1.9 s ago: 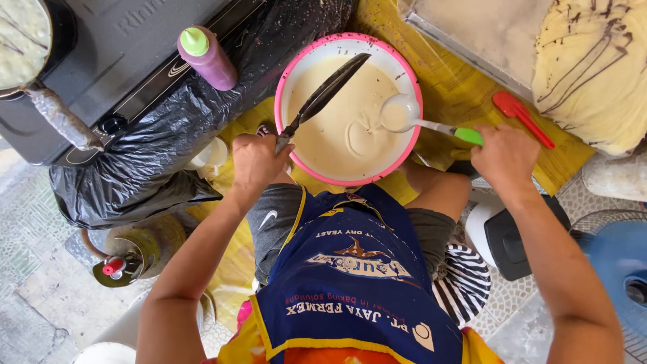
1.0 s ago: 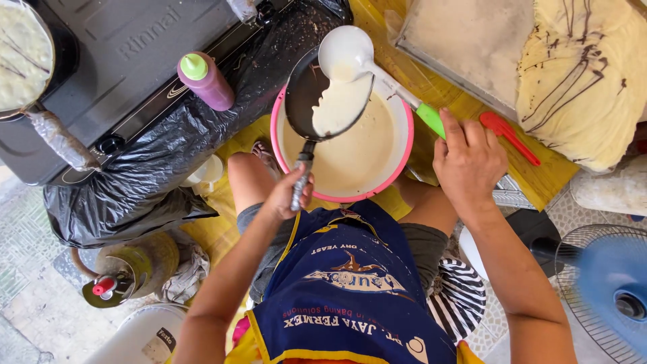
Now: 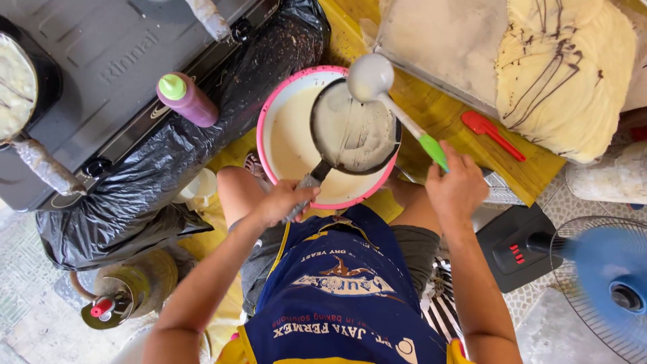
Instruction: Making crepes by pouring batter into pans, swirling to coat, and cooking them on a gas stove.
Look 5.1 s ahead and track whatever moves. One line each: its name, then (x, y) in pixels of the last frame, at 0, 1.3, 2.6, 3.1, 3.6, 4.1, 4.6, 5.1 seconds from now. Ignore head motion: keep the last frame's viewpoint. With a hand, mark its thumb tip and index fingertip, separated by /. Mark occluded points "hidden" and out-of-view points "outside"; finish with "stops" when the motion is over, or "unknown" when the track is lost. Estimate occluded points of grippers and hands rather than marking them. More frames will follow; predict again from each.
black frying pan with wrapped handle: (355, 126) (316, 139) (0, 41) outside stops
black frying pan with wrapped handle: (15, 89) (15, 89) outside (337, 80) (579, 64) (556, 64) (280, 22) outside
white ladle with green handle: (399, 113) (366, 178) (377, 189) stops
purple squeeze bottle with green cap: (189, 100) (189, 100) (189, 100) (189, 100) (189, 100) (189, 100) (189, 100) (165, 110)
thin crepe with chocolate lines: (15, 87) (15, 87) outside (324, 74) (437, 48) (552, 22) stops
thin crepe with chocolate lines: hidden hidden (4, 43) outside stops
left hand: (318, 189)/(311, 201) (268, 191)/(266, 192) (80, 131)/(99, 139) (15, 156)/(39, 165) (151, 225)/(187, 230) (197, 198)/(216, 213) (338, 170)/(327, 145) (121, 262)/(134, 281)
right hand: (435, 167)/(443, 144) (395, 191)/(389, 182) outside (382, 173)/(355, 160) (544, 121)/(569, 102) (583, 90)/(599, 69) (355, 129)/(339, 139) (151, 139)/(176, 90)

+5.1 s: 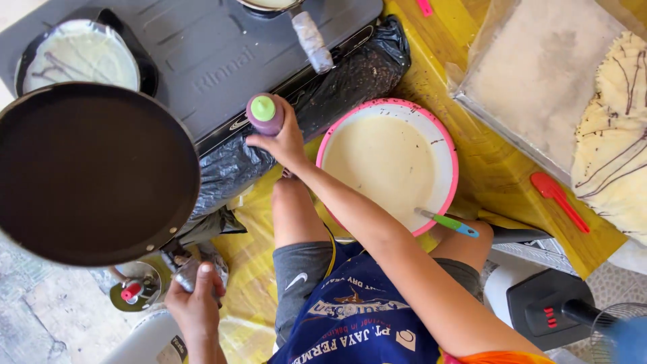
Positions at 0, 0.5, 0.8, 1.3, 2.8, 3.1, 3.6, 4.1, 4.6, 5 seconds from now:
black frying pan with wrapped handle: (93, 174) (406, 177) (464, 206) (437, 193) (374, 168) (398, 172) (406, 159) (394, 140) (423, 127) (448, 190)
white ladle with green handle: (445, 221) (445, 221) (445, 221) (445, 221) (437, 214) (470, 201) (474, 198) (487, 158) (489, 192) (490, 183)
purple squeeze bottle with green cap: (266, 115) (472, 226) (513, 268) (529, 229) (304, 120) stops
left hand: (207, 257)/(215, 277) (373, 249)/(365, 261) (415, 265)/(405, 273) (398, 261)/(389, 271) (343, 249)/(329, 264) (361, 232)/(343, 246) (363, 205)/(350, 213) (363, 191)/(358, 208) (399, 210)/(397, 218) (408, 215)/(396, 229)
right hand: (247, 140)/(278, 97) (448, 236)/(460, 194) (491, 267)/(507, 228) (498, 231)/(534, 201) (447, 221)/(451, 217) (489, 211)/(492, 205) (528, 242)/(528, 219) (526, 214)/(534, 192) (547, 255)/(547, 234) (520, 240)/(533, 217)

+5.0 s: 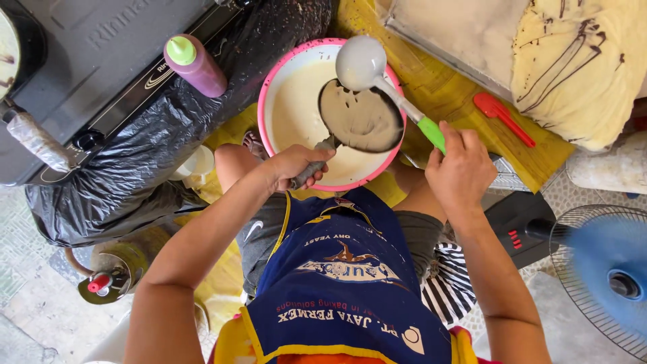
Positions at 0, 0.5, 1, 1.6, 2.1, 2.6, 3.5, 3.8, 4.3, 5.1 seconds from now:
black frying pan with wrapped handle: (361, 115) (381, 108) (378, 123) (338, 106) (328, 113) (315, 99) outside outside stops
black frying pan with wrapped handle: hidden hidden hidden hidden hidden outside outside (620, 6) (591, 0) outside
white ladle with green handle: (396, 98) (417, 105) (408, 107) (388, 146) (374, 154) (388, 165) stops
thin crepe with chocolate lines: hidden hidden hidden hidden hidden outside (452, 2) (614, 8) (589, 1) outside
left hand: (330, 151)/(323, 169) (337, 182)/(331, 189) (327, 184)/(322, 197) (281, 168)/(260, 168) (281, 165)/(260, 166) (299, 170)/(296, 181) outside (239, 77)/(288, 101) (297, 137)/(321, 156) (424, 86)/(403, 69)
right hand: (436, 151)/(442, 124) (463, 163)/(468, 139) (443, 156)/(452, 136) (418, 175)/(417, 164) (393, 166)/(385, 161) outside (484, 111)/(456, 98) (550, 107)/(574, 84) (595, 74)/(626, 46) (438, 50)/(399, 71)

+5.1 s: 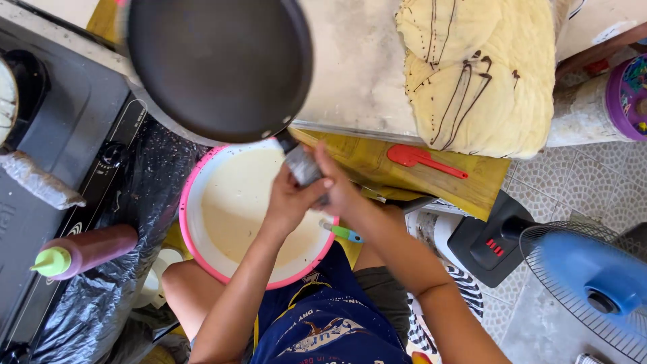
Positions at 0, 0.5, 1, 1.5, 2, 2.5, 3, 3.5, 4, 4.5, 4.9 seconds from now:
black frying pan with wrapped handle: (217, 63) (196, 102) (175, 114) outside (222, 247) (281, 238) outside (158, 229) (228, 211) (231, 193) (208, 192)
white ladle with green handle: (342, 232) (342, 232) (342, 232) (342, 232) hidden hidden hidden (334, 225) (310, 206) (250, 250) (211, 247)
purple squeeze bottle with green cap: (89, 251) (89, 251) (89, 251) (91, 241) (269, 277) (354, 281) (114, 217) (104, 208) stops
left hand: (325, 184)/(304, 163) (252, 222)/(251, 219) (236, 235)/(235, 231) outside (234, 323)/(241, 325) (278, 307)/(282, 311) outside (196, 326)/(193, 335) (217, 279)/(203, 286) (222, 250)/(227, 264) (208, 256)/(227, 268)
right hand: (328, 141)/(300, 169) (431, 68)/(435, 58) (402, 71)/(413, 62) (110, 255)/(107, 208) (274, 280)/(266, 236) (337, 285)/(345, 231) (126, 239)/(113, 194) (312, 206)/(317, 193) (361, 186)/(361, 182) (352, 223)/(334, 207) (341, 207)/(317, 198)

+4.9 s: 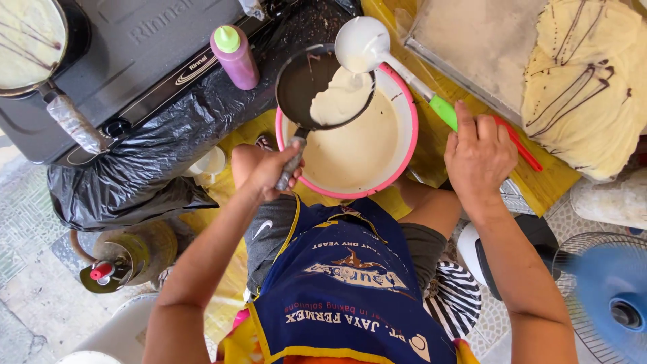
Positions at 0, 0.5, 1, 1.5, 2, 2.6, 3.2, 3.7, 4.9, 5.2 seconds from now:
black frying pan with wrapped handle: (25, 42) (25, 42) (25, 42) (25, 42) (25, 42) (25, 42) (27, 31) outside (612, 38) (297, 5)
black frying pan with wrapped handle: (326, 87) (364, 70) (383, 118) (391, 115) (353, 124) (346, 123) (351, 98) outside hidden hidden
white ladle with green handle: (402, 73) (396, 111) (415, 112) (438, 97) (384, 175) (391, 184) (407, 184) stops
thin crepe with chocolate lines: (25, 42) (25, 42) (25, 42) (25, 42) (25, 42) (25, 42) (23, 31) outside (569, 55) (569, 55)
left hand: (298, 143)/(302, 164) (344, 151)/(347, 168) (346, 175)/(336, 186) (344, 180)/(336, 190) (281, 167)/(279, 169) (298, 173)/(287, 176) (285, 163)/(287, 166) (57, 104)/(84, 116) unknown
right hand: (459, 130)/(457, 104) (469, 166)/(459, 141) (456, 164)/(463, 137) (475, 164)/(486, 139) (421, 193)/(416, 179) (407, 198)/(404, 180) (46, 98)/(59, 113) (216, 65)/(181, 51) (590, 111)/(631, 80) (385, 130)/(366, 137)

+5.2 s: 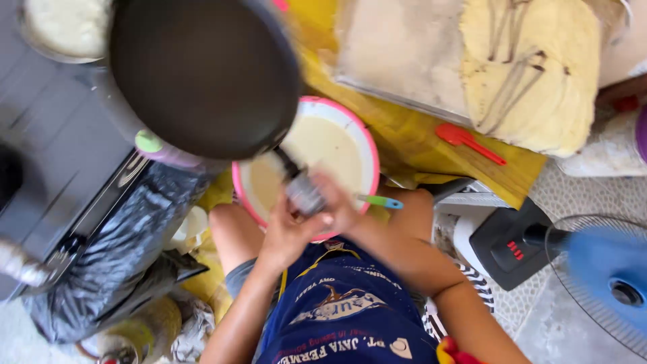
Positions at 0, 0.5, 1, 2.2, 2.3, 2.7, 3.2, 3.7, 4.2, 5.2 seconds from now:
black frying pan with wrapped handle: (202, 71) (14, 299) (319, 184) (6, 279) (111, 219) (288, 155) (286, 141) (274, 131) (285, 99) (340, 138)
white ladle with green handle: (379, 201) (379, 201) (379, 201) (379, 201) (379, 201) (364, 176) (364, 179) (329, 154) (321, 160) (367, 145)
purple squeeze bottle with green cap: (167, 152) (169, 158) (364, 191) (168, 144) stops
left hand: (319, 214)/(289, 176) (155, 348)/(154, 355) (306, 262)/(304, 274) (163, 321)/(165, 330) (202, 301)/(203, 311) (275, 233)/(259, 245) (264, 209)/(252, 218) (261, 192)/(265, 209) (296, 192)/(304, 201) (321, 226)/(324, 234)
right hand: (325, 169)/(310, 179) (162, 181)/(179, 136) (356, 210)/(363, 171) (190, 188)/(196, 132) (269, 180)/(272, 153) (386, 171)/(389, 167) (429, 181)/(418, 162) (405, 162)/(388, 144) (420, 169)/(399, 153) (437, 167)/(424, 143)

